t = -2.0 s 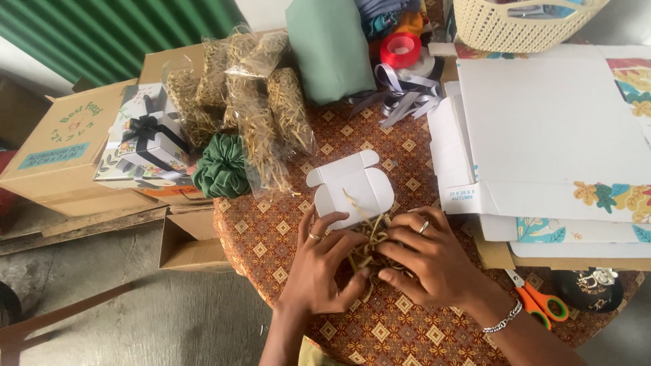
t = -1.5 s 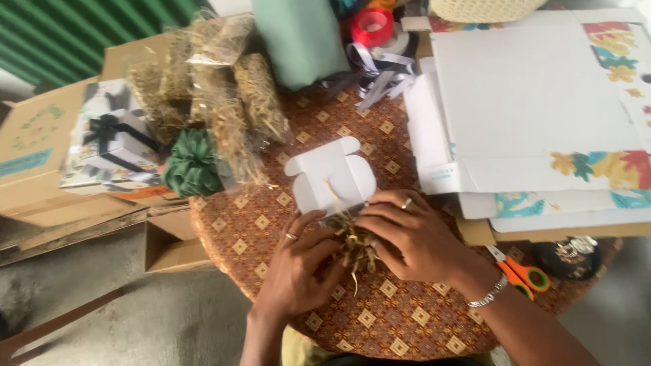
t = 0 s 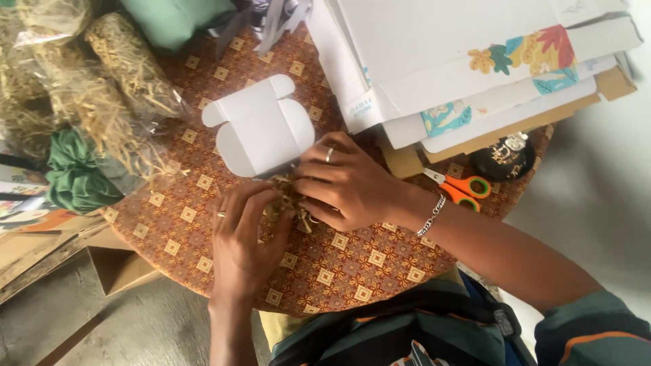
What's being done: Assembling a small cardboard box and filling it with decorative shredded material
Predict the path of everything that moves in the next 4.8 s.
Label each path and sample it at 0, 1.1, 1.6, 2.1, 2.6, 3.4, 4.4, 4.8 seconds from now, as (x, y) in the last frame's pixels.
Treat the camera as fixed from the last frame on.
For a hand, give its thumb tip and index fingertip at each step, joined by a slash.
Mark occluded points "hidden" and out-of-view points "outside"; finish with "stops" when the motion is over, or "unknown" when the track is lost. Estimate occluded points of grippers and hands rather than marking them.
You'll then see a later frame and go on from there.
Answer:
bunch of shredded brown paper: (290, 198) (296, 199) (298, 190) (304, 186) (297, 182) (297, 185) (297, 198) (298, 199)
left hand: (289, 210)/(276, 195) (298, 239)/(280, 221) (294, 201)/(286, 201) (291, 195)/(292, 188) (288, 196)/(285, 183) (297, 204)/(283, 182) (271, 240)/(265, 240) (274, 265)/(274, 254)
right hand: (301, 199)/(298, 193) (326, 226)/(294, 194) (311, 198)/(306, 192) (309, 182)/(306, 176) (309, 215)/(311, 203) (311, 190)/(302, 181) (299, 236)/(277, 203) (299, 235)/(277, 203)

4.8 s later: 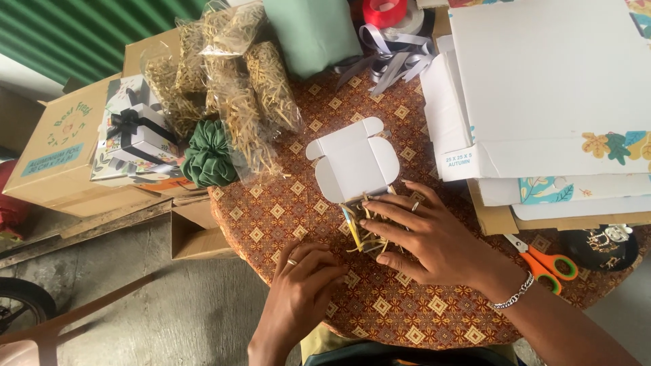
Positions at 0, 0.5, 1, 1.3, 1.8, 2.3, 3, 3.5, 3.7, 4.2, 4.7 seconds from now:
left hand: (343, 278)/(345, 268) (349, 273)/(346, 269) (360, 235)/(359, 232) (360, 223)/(360, 214) (365, 231)/(360, 213) (367, 233)/(358, 212) (366, 234)/(358, 211) (362, 232)/(355, 212) (359, 231)/(353, 212) (346, 226)/(345, 211) (345, 226)/(346, 215)
right hand: (376, 258)/(362, 224) (395, 250)/(371, 217) (427, 229)/(402, 199) (431, 212)/(413, 200) (445, 230)/(436, 236) (444, 292)/(453, 236) (421, 249)/(417, 237) (416, 220)/(415, 209) (422, 258)/(421, 245) (416, 261)/(421, 257) (384, 240)/(380, 228)

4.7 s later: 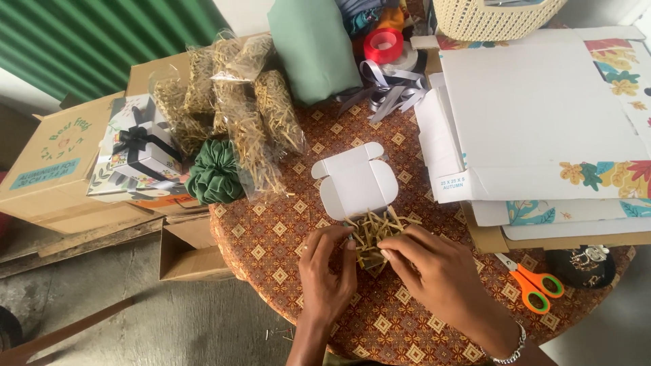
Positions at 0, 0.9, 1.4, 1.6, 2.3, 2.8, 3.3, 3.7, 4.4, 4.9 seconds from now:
left hand: (350, 242)/(351, 232) (357, 243)/(350, 224) (358, 246)/(354, 226) (357, 245)/(354, 227) (359, 250)/(355, 229) (360, 250)/(352, 229) (327, 259)/(331, 246) (346, 272)/(348, 262) (356, 243)/(344, 230) (360, 239)/(359, 222)
right hand: (386, 256)/(383, 245) (406, 236)/(402, 215) (409, 236)/(403, 213) (406, 240)/(401, 219) (400, 243)/(397, 219) (395, 247)/(393, 231) (409, 236)/(394, 225) (392, 245)/(387, 236) (386, 253)/(386, 240) (389, 249)/(381, 231)

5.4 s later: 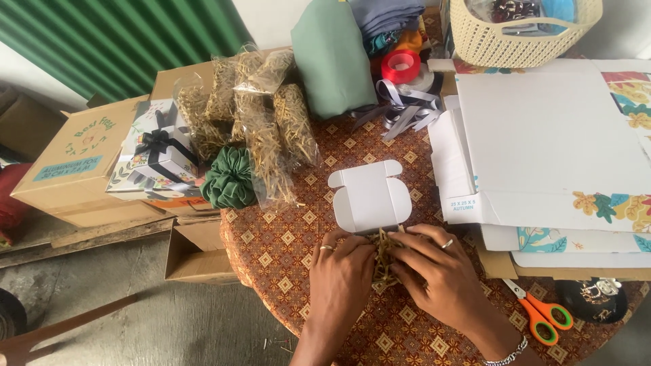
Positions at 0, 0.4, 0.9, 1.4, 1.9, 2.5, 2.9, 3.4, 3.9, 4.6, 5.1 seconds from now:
left hand: (373, 250)/(373, 250) (373, 254)/(373, 249) (372, 255)/(375, 251) (376, 267)/(372, 251) (377, 265)/(378, 246) (376, 266)/(376, 249) (387, 279)/(378, 251) (379, 275)/(380, 253) (384, 271)/(380, 255) (388, 267)/(376, 256) (387, 264)/(390, 243)
right hand: (393, 267)/(388, 243) (391, 267)/(388, 243) (389, 270)/(379, 242) (392, 271)/(383, 243) (391, 270)/(382, 244) (390, 291)/(394, 280) (396, 271)/(397, 262) (394, 276)/(400, 272) (391, 282)/(395, 273) (391, 272)/(387, 255) (392, 270)/(389, 252)

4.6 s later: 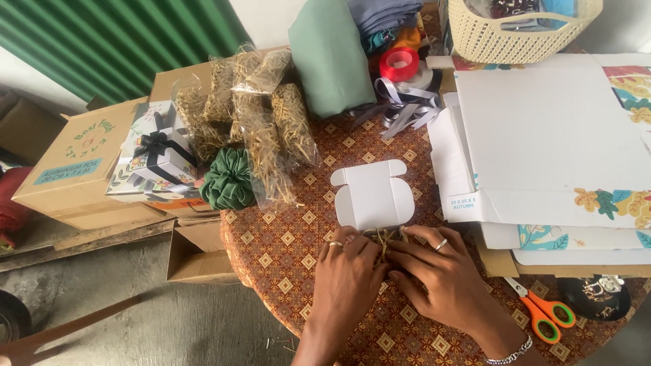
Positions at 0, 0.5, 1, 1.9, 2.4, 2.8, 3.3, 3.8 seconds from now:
cream woven plastic basket: (524, 23) (524, 23) (524, 23) hidden hidden (520, 57) (571, 75) (627, 154)
left hand: (387, 267)/(375, 256) (386, 264)/(389, 243) (396, 272)/(396, 250) (404, 281)/(399, 257) stops
right hand: (391, 272)/(386, 254) (392, 270)/(388, 252) (405, 266)/(401, 254) unknown

